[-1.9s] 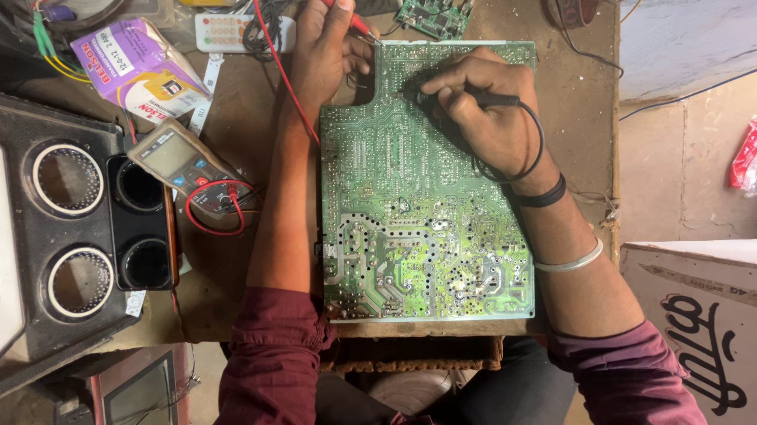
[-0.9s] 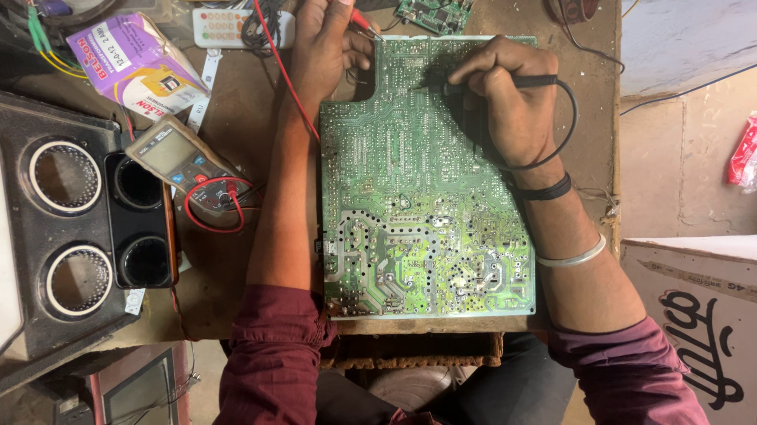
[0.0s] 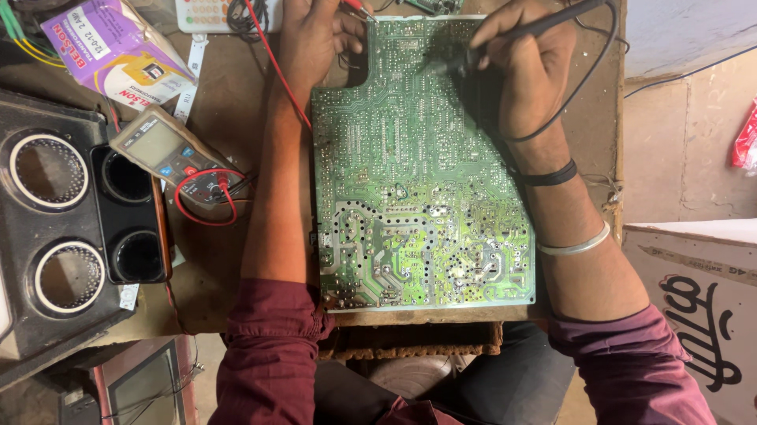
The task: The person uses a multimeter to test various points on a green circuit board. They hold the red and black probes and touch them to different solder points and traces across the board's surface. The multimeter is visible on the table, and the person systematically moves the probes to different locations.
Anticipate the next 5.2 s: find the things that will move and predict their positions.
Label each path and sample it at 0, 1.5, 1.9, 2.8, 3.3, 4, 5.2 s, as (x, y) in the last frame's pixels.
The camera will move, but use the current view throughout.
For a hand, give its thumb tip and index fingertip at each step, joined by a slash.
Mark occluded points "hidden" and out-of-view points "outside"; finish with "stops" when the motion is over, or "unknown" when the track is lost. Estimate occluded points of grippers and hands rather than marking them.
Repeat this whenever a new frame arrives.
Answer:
red multimeter probe: (355, 5) (356, 9) (358, 11) (358, 14) (360, 14) (359, 9) outside
black multimeter probe: (511, 40) (510, 42) (509, 41) (506, 43) (508, 44) (508, 39) (490, 47)
left hand: outside outside outside/(354, 1) outside/(353, 4) outside/(356, 3) outside outside
right hand: (507, 36)/(487, 51) (502, 44)/(486, 62) (503, 41)/(486, 60) (498, 44)/(485, 66) (499, 46)/(484, 63) (499, 44)/(480, 65) (473, 60)/(461, 59)

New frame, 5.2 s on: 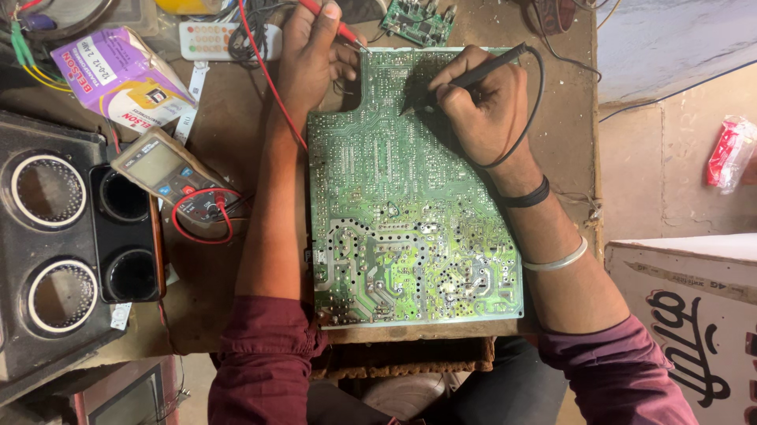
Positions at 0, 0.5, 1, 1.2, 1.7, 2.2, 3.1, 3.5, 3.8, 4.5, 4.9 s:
red multimeter probe: (332, 22) (333, 26) (334, 29) (336, 29) (336, 32) (338, 35) (339, 39) (339, 38) (339, 40) (340, 45) (300, 25)
black multimeter probe: (466, 79) (479, 75) (478, 76) (478, 75) (477, 75) (476, 76) (474, 77) (473, 77) (473, 77) (471, 79) (487, 77)
left hand: (327, 8)/(340, 13) (327, 9)/(337, 13) (328, 10)/(340, 13) (328, 9)/(337, 15) (327, 13)/(337, 18) (324, 15)/(338, 23) (323, 19)/(339, 24) (325, 19)/(341, 31) (324, 19)/(342, 31) (320, 25)/(336, 36) (306, 17)/(306, 12)
right hand: (451, 91)/(440, 90) (469, 80)/(455, 84) (466, 81)/(452, 86) (465, 81)/(451, 86) (463, 83)/(450, 88) (465, 82)/(449, 88) (464, 84)/(449, 90) (463, 84)/(448, 89) (464, 84)/(447, 89) (462, 85)/(445, 91) (456, 87)/(449, 97)

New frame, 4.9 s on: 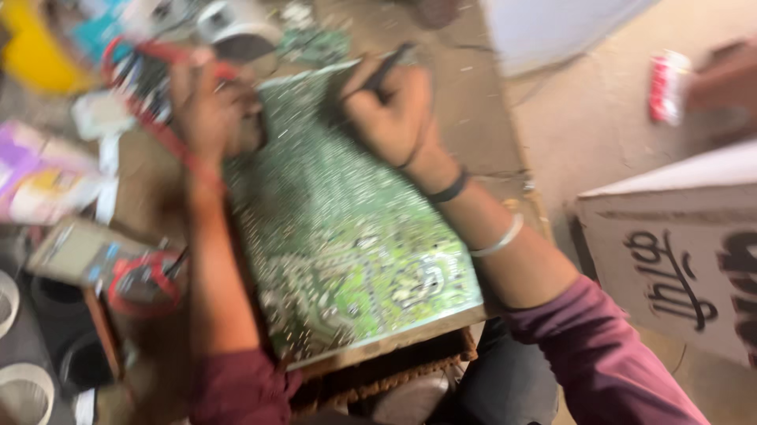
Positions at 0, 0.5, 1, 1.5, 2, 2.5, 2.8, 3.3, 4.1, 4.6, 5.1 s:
red multimeter probe: (199, 64) (226, 62) (233, 60) (236, 59) (231, 59) (216, 59) (218, 64) (213, 61) (222, 67) stops
black multimeter probe: (378, 76) (382, 87) (388, 83) (392, 84) (386, 85) (369, 84) (360, 88) (360, 85) (356, 74) stops
left hand: (201, 56)/(203, 50) (225, 52)/(230, 61) (240, 52)/(243, 60) (241, 50)/(244, 66) (241, 53)/(244, 59) (222, 60)/(230, 60) (221, 60)/(230, 57) (221, 57)/(232, 56) (222, 59)/(236, 57) stops
right hand: (352, 92)/(350, 103) (360, 103)/(366, 104) (368, 101)/(372, 101) (371, 103)/(377, 103) (369, 101)/(368, 104) (353, 96)/(347, 100) (349, 97)/(341, 102) (351, 94)/(340, 101) (331, 69)/(330, 69) (332, 74)/(329, 76) (334, 81)/(326, 83)

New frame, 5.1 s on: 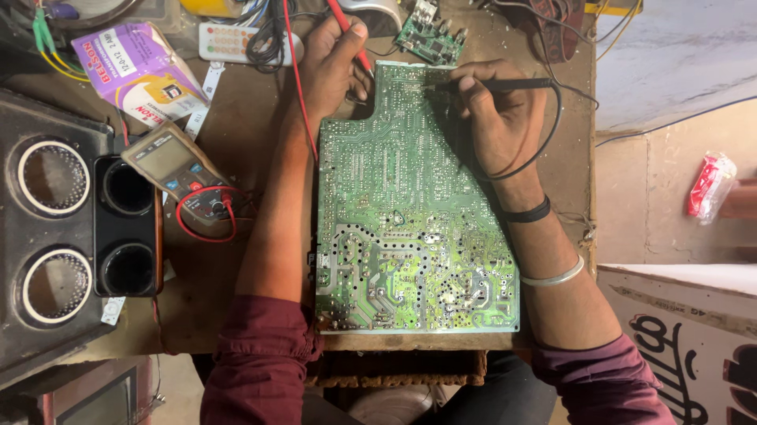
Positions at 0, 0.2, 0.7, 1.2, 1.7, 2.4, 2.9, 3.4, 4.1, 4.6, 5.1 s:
black multimeter probe: (488, 85) (486, 87) (455, 116) (457, 114) (458, 115) (455, 107) (460, 104) (463, 99) stops
left hand: (360, 26)/(369, 28) (357, 25)/(365, 28) (325, 5)/(354, 16) (335, 8)/(361, 32) (333, 10)/(358, 33) (331, 10)/(355, 32) (338, 11)/(360, 35) (360, 22)/(371, 45) (350, 17)/(365, 41) stops
right hand: (468, 80)/(458, 80) (464, 80)/(454, 77) (440, 121)/(422, 100) (440, 120)/(423, 97) (441, 118)/(422, 97) (445, 112)/(427, 89) (446, 103)/(431, 83) (437, 91)/(431, 79) stops

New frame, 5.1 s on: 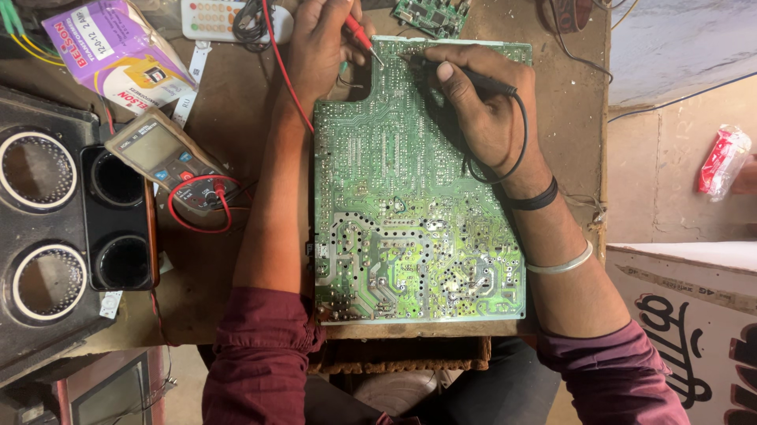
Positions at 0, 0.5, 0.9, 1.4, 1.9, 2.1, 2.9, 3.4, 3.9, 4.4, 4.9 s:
black multimeter probe: (465, 74) (464, 76) (464, 75) (462, 77) (462, 78) (462, 78) (490, 93) (489, 93) (488, 92) (487, 92) (503, 78)
right hand: (439, 67)/(429, 55) (438, 69)/(430, 56) (438, 68)/(429, 55) (437, 70)/(428, 56) (436, 70)/(427, 55) (436, 71)/(427, 55) (477, 85)/(450, 86) (474, 85)/(449, 85) (475, 85)/(447, 85) (473, 85)/(447, 85) (487, 65)/(465, 59)

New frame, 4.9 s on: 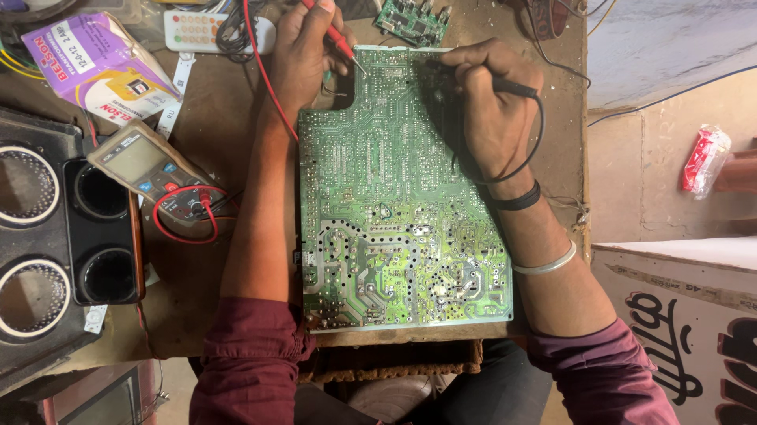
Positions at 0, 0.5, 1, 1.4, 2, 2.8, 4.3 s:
red multimeter probe: (332, 33) (335, 32) (336, 33) (336, 33) (333, 33) (334, 17) (327, 28)
black multimeter probe: (487, 80) (475, 79) (478, 77) (481, 77) (464, 94) (450, 126) hidden
right hand: (472, 68)/(450, 62) (460, 65)/(441, 59) (464, 61)/(439, 58) (471, 60)/(445, 69) (452, 72)/(435, 70) (428, 101)/(419, 57) (575, 34)/(558, 42)

